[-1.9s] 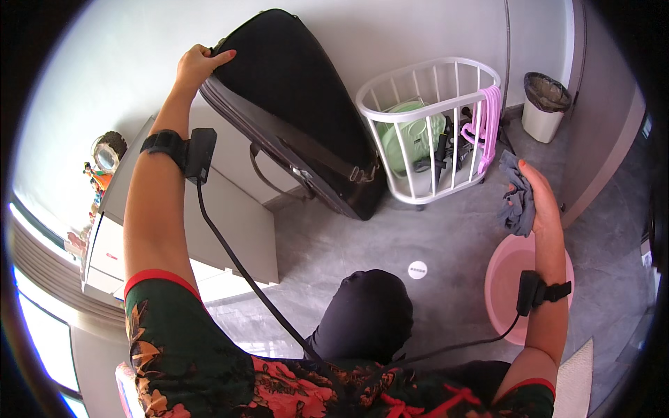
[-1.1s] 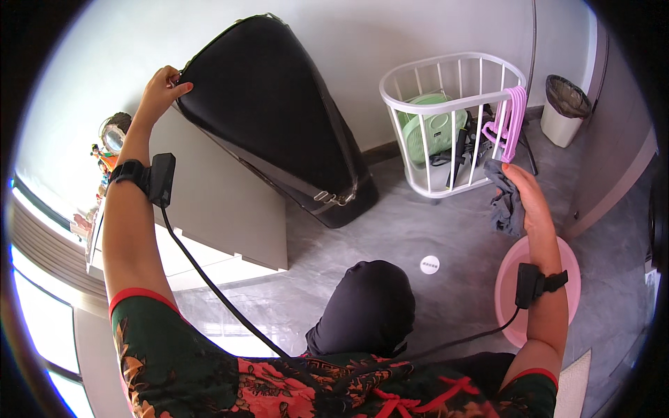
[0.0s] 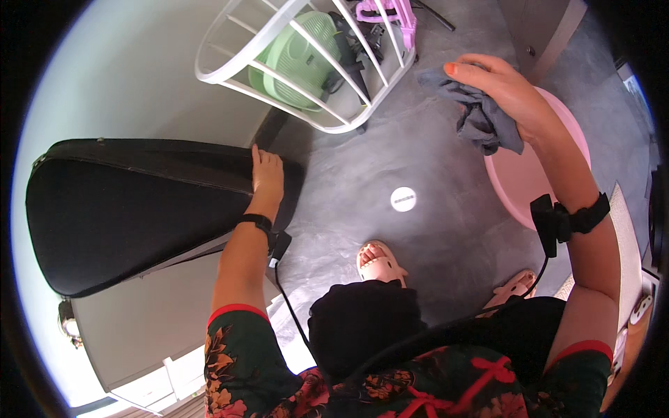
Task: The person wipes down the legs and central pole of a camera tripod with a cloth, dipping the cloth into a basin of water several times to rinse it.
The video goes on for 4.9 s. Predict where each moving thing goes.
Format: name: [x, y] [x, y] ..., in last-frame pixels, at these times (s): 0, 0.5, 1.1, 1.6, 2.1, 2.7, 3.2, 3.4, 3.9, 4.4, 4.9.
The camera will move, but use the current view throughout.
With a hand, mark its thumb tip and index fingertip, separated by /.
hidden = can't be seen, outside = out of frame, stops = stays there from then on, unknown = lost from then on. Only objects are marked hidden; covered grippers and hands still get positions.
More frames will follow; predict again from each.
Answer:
black instrument case: [157, 204] [158, 212] [157, 202] [154, 205] [156, 204] [167, 201] [164, 217] [164, 218] [171, 172] stops
white wheeled laundry basket: [314, 57] [314, 57] [314, 57] [314, 57] [314, 57] [314, 57] [314, 57] [314, 57] [314, 57] [314, 57] [336, 28]
gray cloth: [479, 113] [459, 111] [458, 116] [387, 170] [309, 198] [304, 214] [299, 212] [306, 211] [382, 166] [457, 123] [491, 117]
left hand: [272, 181]/[271, 156] [258, 184]/[260, 164] [277, 184]/[280, 163] [307, 227]/[308, 217] [264, 241]/[253, 235] [250, 252]/[237, 246] [253, 256]/[238, 251] [253, 255]/[237, 252] [268, 248]/[268, 251] [279, 55]/[256, 31] [281, 40]/[260, 53]
right hand: [446, 67]/[448, 79] [426, 69]/[432, 82] [418, 75]/[427, 87] [357, 154]/[365, 157] [295, 189]/[282, 164] [292, 206]/[277, 179] [286, 204]/[271, 177] [293, 202]/[278, 175] [362, 164]/[351, 151] [430, 111]/[414, 98] [462, 90]/[446, 78]

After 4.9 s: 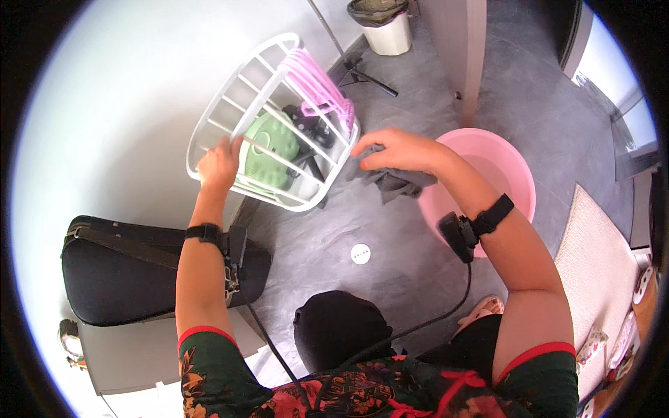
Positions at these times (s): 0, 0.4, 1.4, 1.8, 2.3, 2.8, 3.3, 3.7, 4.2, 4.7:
small round white label: [361, 254] [361, 254] [361, 254] [361, 254] [361, 254] [361, 254] [386, 226] [361, 222] [314, 191] [309, 194]
gray cloth: [395, 180] [455, 137] [460, 105] [464, 114] [492, 100] [525, 127] [510, 126] [505, 121] [498, 117] [498, 117]
left hand: [240, 140]/[227, 149] [235, 148]/[220, 160] [223, 160]/[212, 173] [243, 162]/[225, 147] [344, 211]/[347, 201] [387, 235]/[380, 213] [388, 229]/[379, 219] [357, 215]/[360, 214] [319, 197]/[323, 201] [316, 200]/[317, 202]
right hand: [365, 167]/[357, 157] [431, 119]/[418, 113] [438, 85]/[427, 83] [443, 91]/[435, 89] [479, 68]/[473, 72] [515, 97]/[512, 103] [499, 99]/[495, 103] [492, 91]/[488, 94] [485, 84]/[480, 88] [485, 87]/[481, 90]

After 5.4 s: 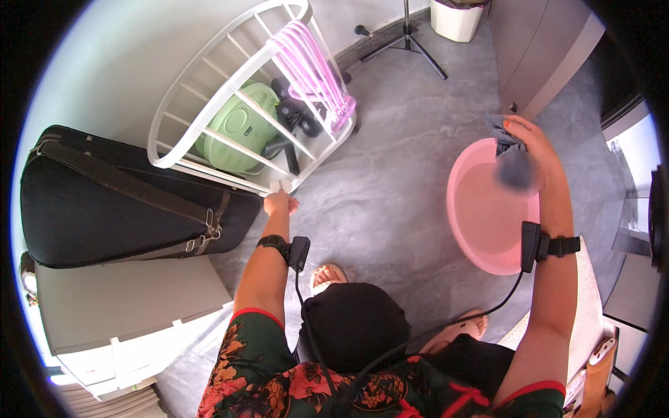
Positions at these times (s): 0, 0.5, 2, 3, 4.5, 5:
pink plastic basin: [497, 206] [497, 206] [497, 206] [497, 206] [523, 204] [542, 196]
gray cloth: [512, 157] [516, 159] [560, 200] [509, 147] [561, 230] [581, 228]
left hand: [282, 189]/[288, 195] [295, 194]/[297, 199] [481, 206]/[486, 192] [524, 146]/[516, 144] [477, 164]/[470, 171] [499, 169]/[493, 177]
right hand: [507, 119]/[500, 119] [508, 121]/[502, 121] [568, 197]/[569, 184] [514, 134]/[507, 126] [573, 228]/[567, 219] [593, 231]/[594, 217]

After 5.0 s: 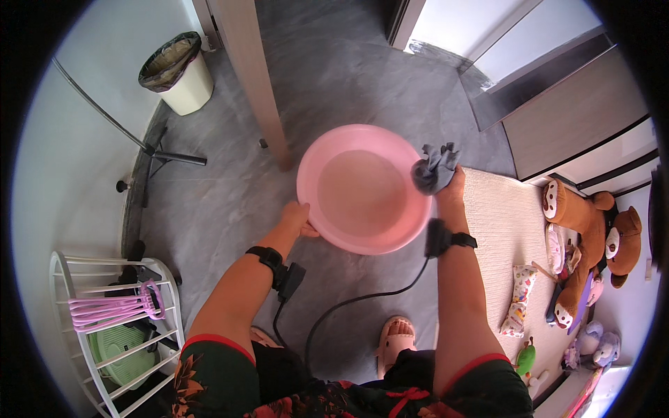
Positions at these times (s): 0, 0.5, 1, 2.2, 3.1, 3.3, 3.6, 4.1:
pink plastic basin: [365, 189] [376, 174] [375, 168] stops
gray cloth: [434, 169] [446, 162] [353, 161] [160, 143] [143, 150] [154, 154] [125, 151] [139, 134]
left hand: [306, 206]/[309, 213] [322, 190]/[327, 200] [325, 168]/[336, 174] [136, 154]/[144, 151] [58, 97]/[61, 93] unknown
right hand: [450, 160]/[440, 146] [459, 150]/[446, 136] [379, 138]/[359, 134] [165, 136]/[168, 133] [161, 110]/[144, 123] [166, 121]/[152, 131] [143, 114]/[129, 126] [155, 102]/[137, 110]

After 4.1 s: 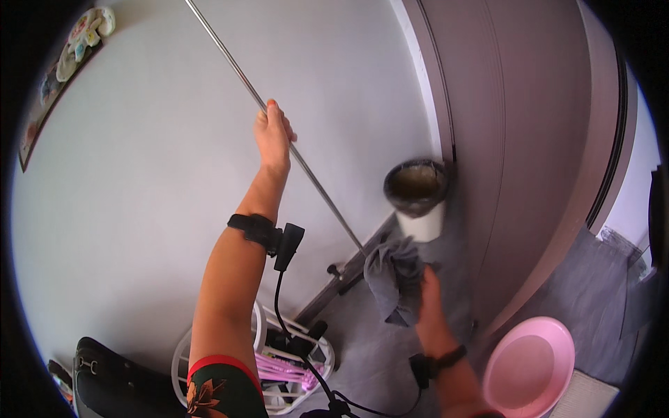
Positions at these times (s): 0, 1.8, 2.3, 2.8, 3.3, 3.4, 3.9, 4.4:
metal tripod with phone clamp: [277, 125] [571, 289] [555, 353] [578, 353] [609, 328] [607, 330] [603, 370] [616, 360]
left hand: [272, 100]/[279, 119] [552, 392]/[507, 380] [558, 406]/[530, 407] unknown

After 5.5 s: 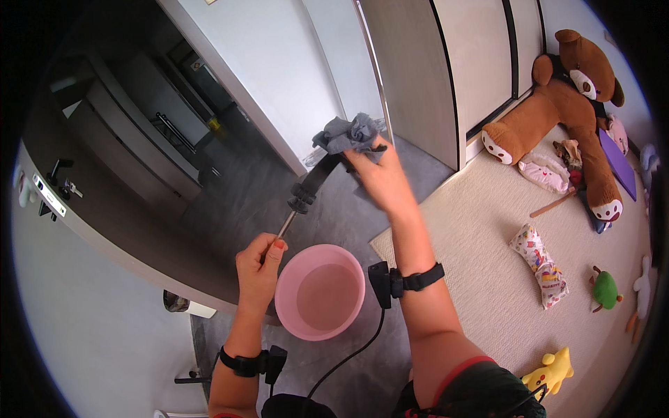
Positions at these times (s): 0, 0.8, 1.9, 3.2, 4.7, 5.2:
gray cloth: [348, 139] [331, 187] [307, 210] [313, 204] [299, 183] [285, 186]
metal tripod with phone clamp: [270, 251] [241, 236] [238, 245] [232, 242] [233, 247] [227, 245]
left hand: [280, 243]/[282, 249] [249, 227]/[254, 238] [244, 237]/[252, 247] [237, 231]/[246, 241] unknown
right hand: [341, 155]/[341, 136] [351, 149]/[333, 154] [319, 161]/[294, 163] [324, 166]/[303, 162] [316, 160]/[303, 142] [289, 192]/[274, 168]

